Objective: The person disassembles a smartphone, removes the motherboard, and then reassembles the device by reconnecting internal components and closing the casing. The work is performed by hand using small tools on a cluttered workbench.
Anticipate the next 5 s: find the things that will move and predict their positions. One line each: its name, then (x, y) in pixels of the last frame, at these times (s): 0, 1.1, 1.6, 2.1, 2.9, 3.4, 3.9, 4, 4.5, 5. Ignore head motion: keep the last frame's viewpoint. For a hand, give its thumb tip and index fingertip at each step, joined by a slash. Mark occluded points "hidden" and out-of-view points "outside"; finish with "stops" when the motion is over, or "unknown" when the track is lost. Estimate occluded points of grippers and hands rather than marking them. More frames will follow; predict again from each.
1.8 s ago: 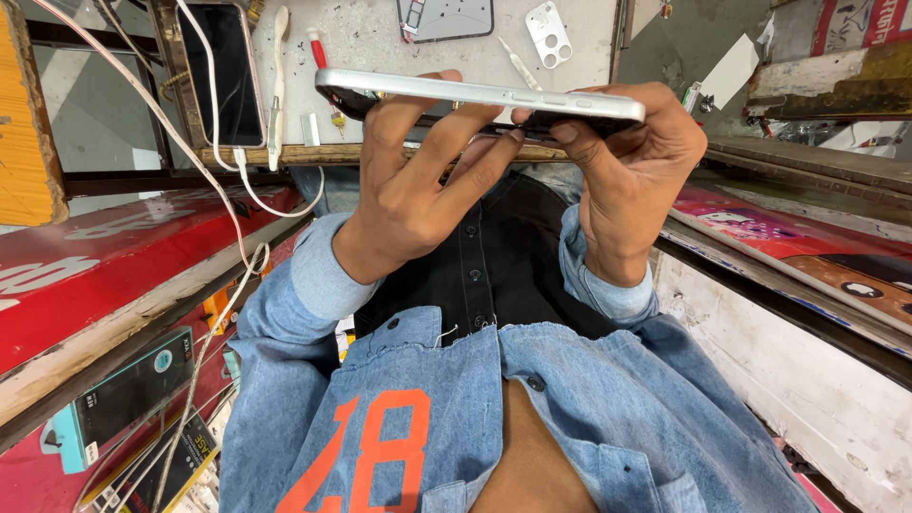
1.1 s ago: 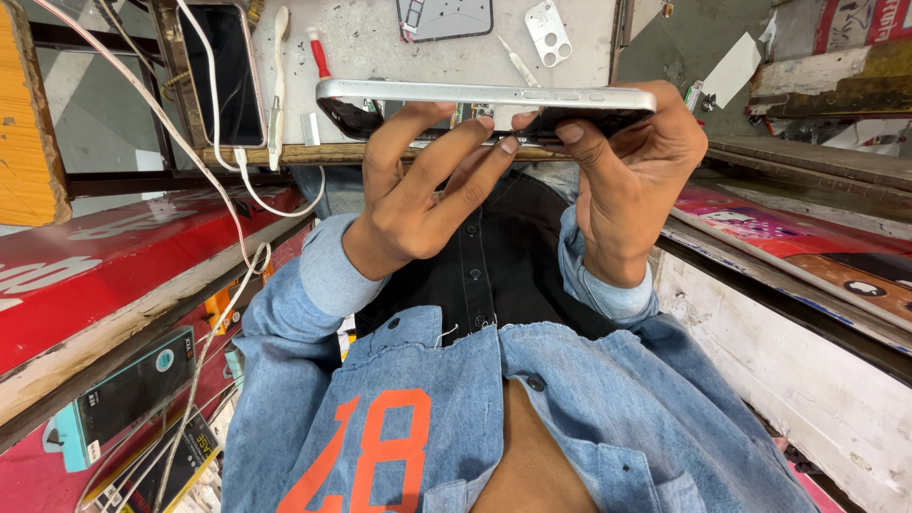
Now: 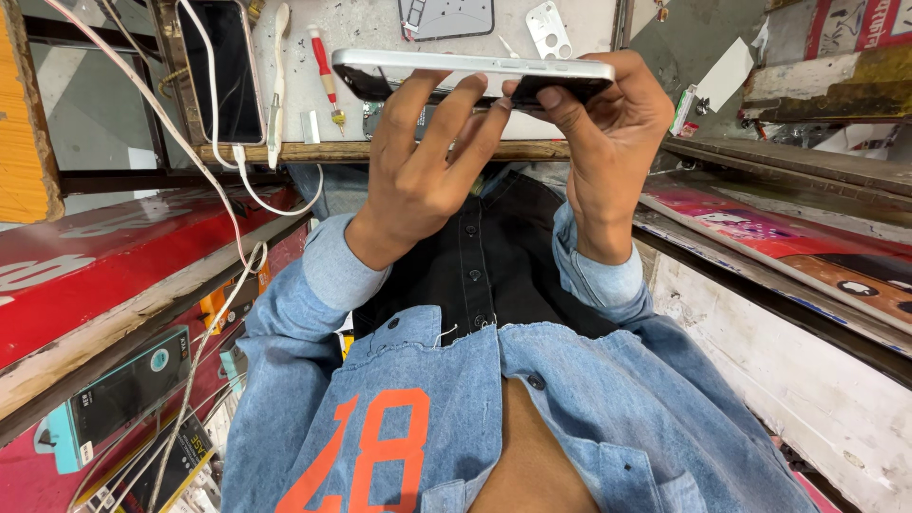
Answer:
silver-white phone back housing: (473, 77) (544, 26) (553, 24) (564, 22) (457, 40) (439, 56) (442, 52) stops
phone screen assembly with motherboard and battery: (425, 120) (432, 115) (443, 92) (441, 103) (451, 95) (443, 103) (440, 88) (442, 82) (441, 75) (438, 72)
left hand: (478, 115)/(503, 96) (431, 153)/(438, 108) (433, 114)/(436, 74) (422, 115)/(440, 90) (419, 98)/(432, 85) (420, 117)/(434, 95) (415, 97)/(432, 79) (416, 87)/(433, 73) (416, 78)/(432, 65) (419, 74)/(431, 60)
right hand: (548, 90)/(565, 80) (601, 46)/(621, 18) (609, 45)/(626, 11) (615, 35)/(633, 8) (500, 54)/(503, 11) (487, 71)/(490, 28) (481, 87)/(492, 24) (489, 67)/(493, 24) (492, 80)/(493, 22) (494, 80)/(491, 25)

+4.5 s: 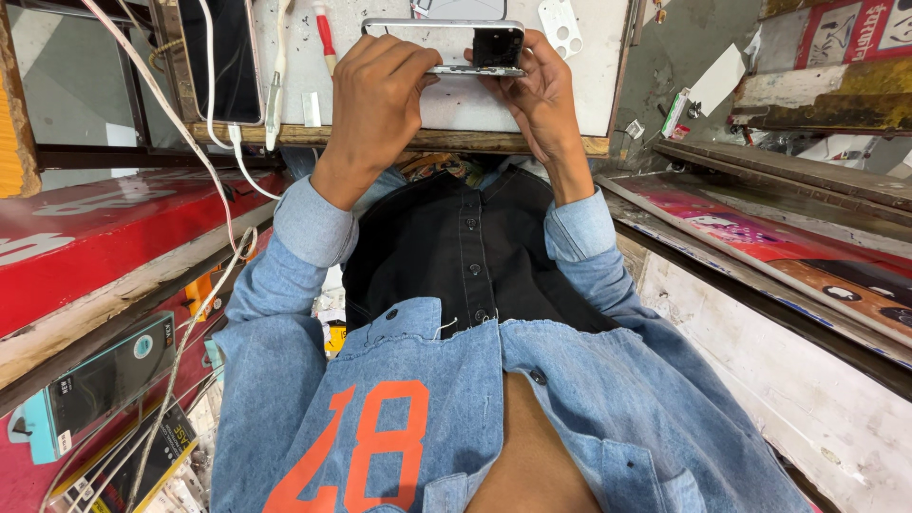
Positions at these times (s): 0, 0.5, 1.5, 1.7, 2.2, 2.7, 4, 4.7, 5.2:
silver-white phone back housing: (442, 44) (442, 42) (445, 33) (447, 38) (446, 51) (445, 62) (451, 101) (443, 84) (452, 90)
phone screen assembly with motherboard and battery: (447, 70) (444, 68) (448, 57) (449, 59) (446, 65) (446, 73) (452, 111) (448, 96) (452, 99)
left hand: (416, 71)/(433, 58) (419, 67)/(432, 54) (430, 64)/(438, 31) (436, 62)/(440, 30) (394, 55)/(401, 38) (381, 62)/(401, 47) (434, 106)/(435, 86) (444, 94)/(460, 70) (417, 98)/(413, 68)
right hand: (492, 77)/(496, 18) (494, 77)/(494, 21) (490, 60)/(494, 20) (488, 58)/(495, 35) (488, 61)/(496, 49) (489, 63)/(494, 38) (484, 104)/(481, 90) (487, 96)/(493, 67) (484, 91)/(475, 66)

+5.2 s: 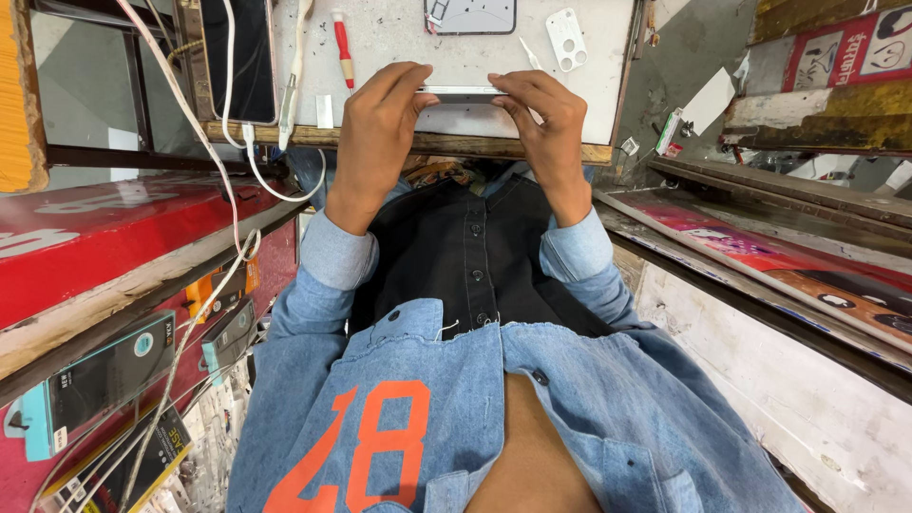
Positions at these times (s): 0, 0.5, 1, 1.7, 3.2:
silver-white phone back housing: (462, 90) (443, 89) (451, 88) (495, 71) (459, 79)
phone screen assembly with motherboard and battery: (462, 98) (443, 99) (453, 96) (490, 88) (452, 83)
left hand: (429, 98)/(425, 68) (414, 97)/(418, 61) (429, 111)/(415, 72) (463, 80)/(464, 42) (399, 85)/(406, 68)
right hand: (493, 92)/(485, 67) (471, 96)/(466, 72) (478, 83)/(478, 61) (514, 77)/(526, 57) (489, 115)/(541, 38)

